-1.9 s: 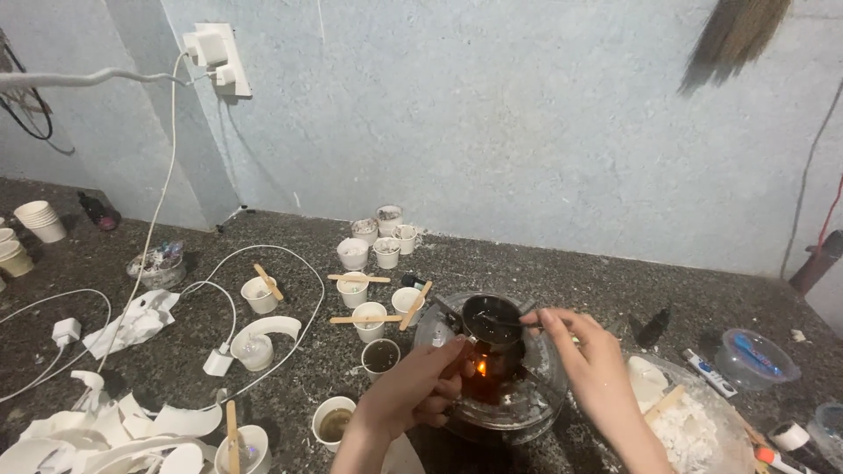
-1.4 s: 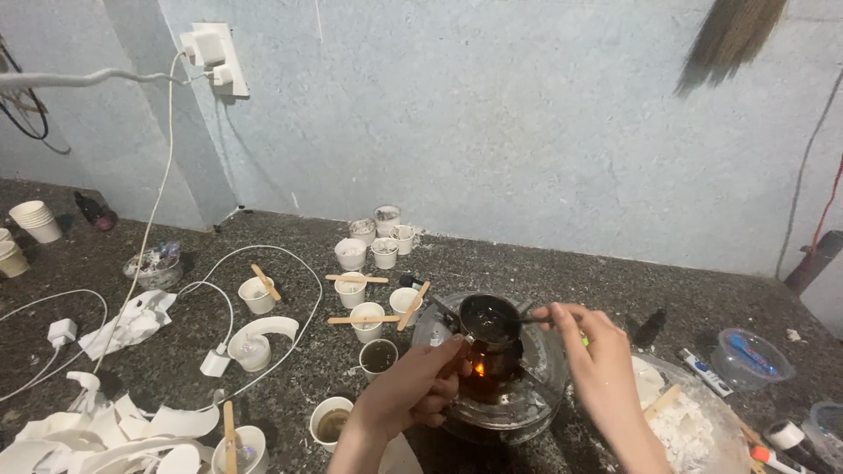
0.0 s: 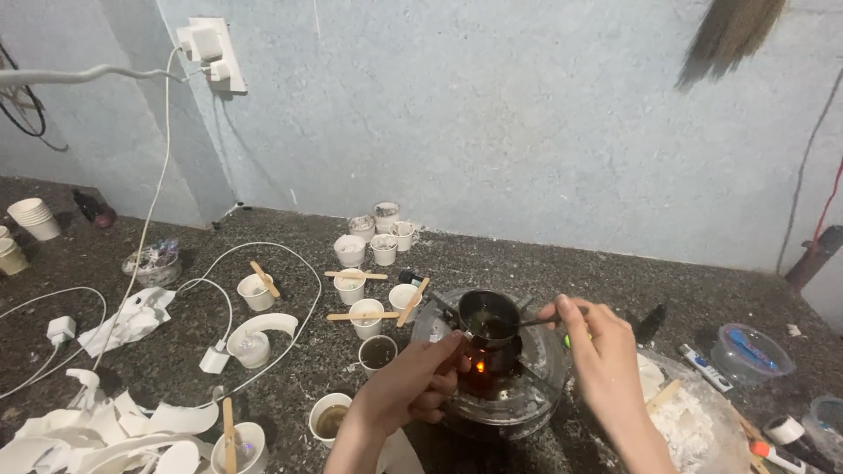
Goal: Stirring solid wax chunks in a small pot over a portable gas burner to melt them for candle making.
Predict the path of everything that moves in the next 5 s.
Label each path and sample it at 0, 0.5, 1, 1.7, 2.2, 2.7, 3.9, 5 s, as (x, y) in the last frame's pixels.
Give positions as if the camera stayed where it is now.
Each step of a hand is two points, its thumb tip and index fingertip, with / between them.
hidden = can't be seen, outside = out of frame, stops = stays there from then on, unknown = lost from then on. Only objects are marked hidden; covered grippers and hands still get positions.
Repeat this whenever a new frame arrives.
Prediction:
metal spoon: (529, 323) (523, 328) (524, 319) (529, 311) (524, 318) (529, 315) (518, 320) (512, 319)
right hand: (562, 302)/(540, 311) (551, 306)/(527, 318) (549, 306)/(527, 311) (558, 304)/(539, 303) (551, 310)/(531, 309) (559, 303)/(535, 307) (544, 311)/(525, 310) (533, 313)/(518, 311)

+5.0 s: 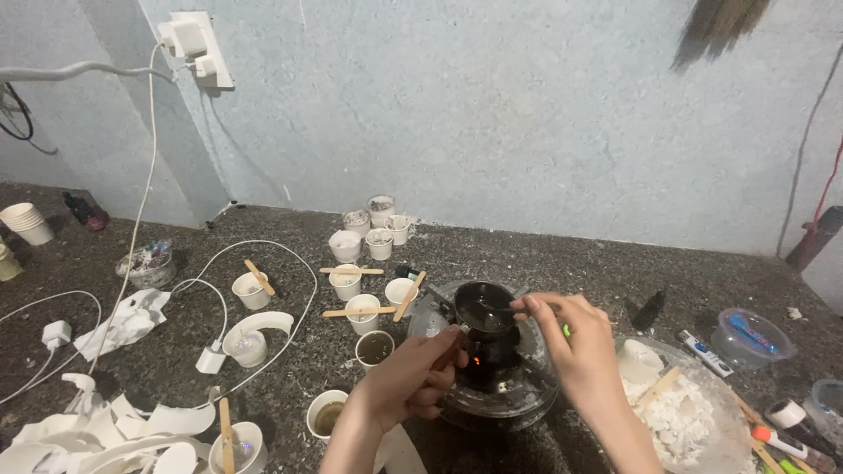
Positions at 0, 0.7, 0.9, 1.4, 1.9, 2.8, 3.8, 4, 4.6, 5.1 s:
right hand: (529, 304)/(514, 303) (527, 312)/(518, 300) (535, 310)/(528, 297) (533, 310)/(522, 302) (546, 305)/(538, 294) (529, 312)/(518, 302) (527, 313)/(518, 302) (539, 305)/(526, 302) (539, 305)/(526, 298) (528, 307)/(513, 306)

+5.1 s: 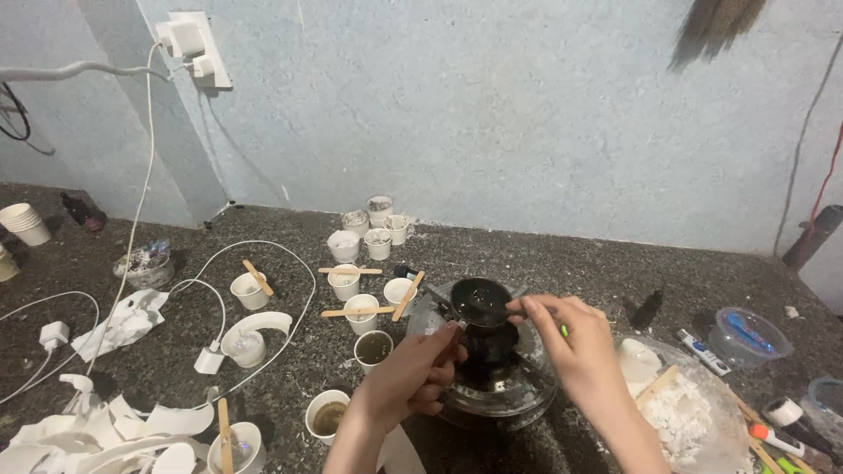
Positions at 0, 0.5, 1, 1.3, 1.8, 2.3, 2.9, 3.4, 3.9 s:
metal spoon: (507, 312) (516, 317) (523, 307) (514, 317) (525, 312) stops
right hand: (527, 305)/(512, 305) (535, 299)/(515, 308) (546, 296)/(529, 297) (531, 302)/(515, 308) (550, 294)/(529, 303) stops

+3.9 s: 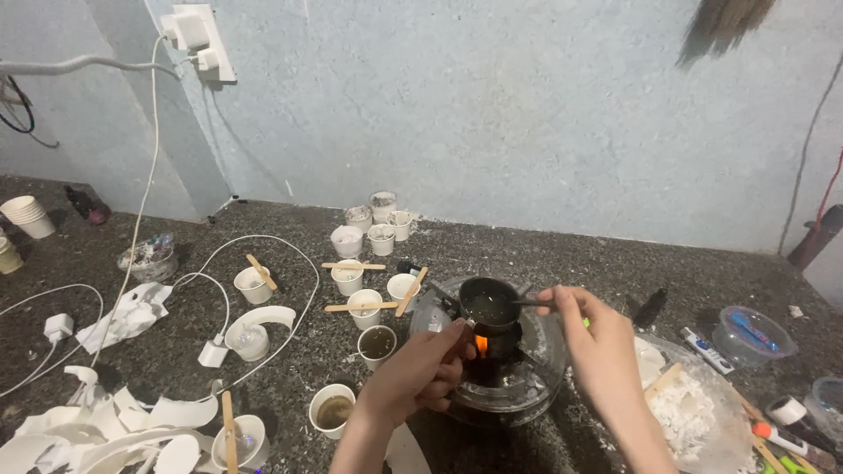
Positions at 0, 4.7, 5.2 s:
small black pot with handle: (489, 303) (598, 452) (598, 452)
metal spoon: (531, 303) outside outside
left hand: (461, 316)/(469, 359) outside/(526, 435) (532, 457)/outside

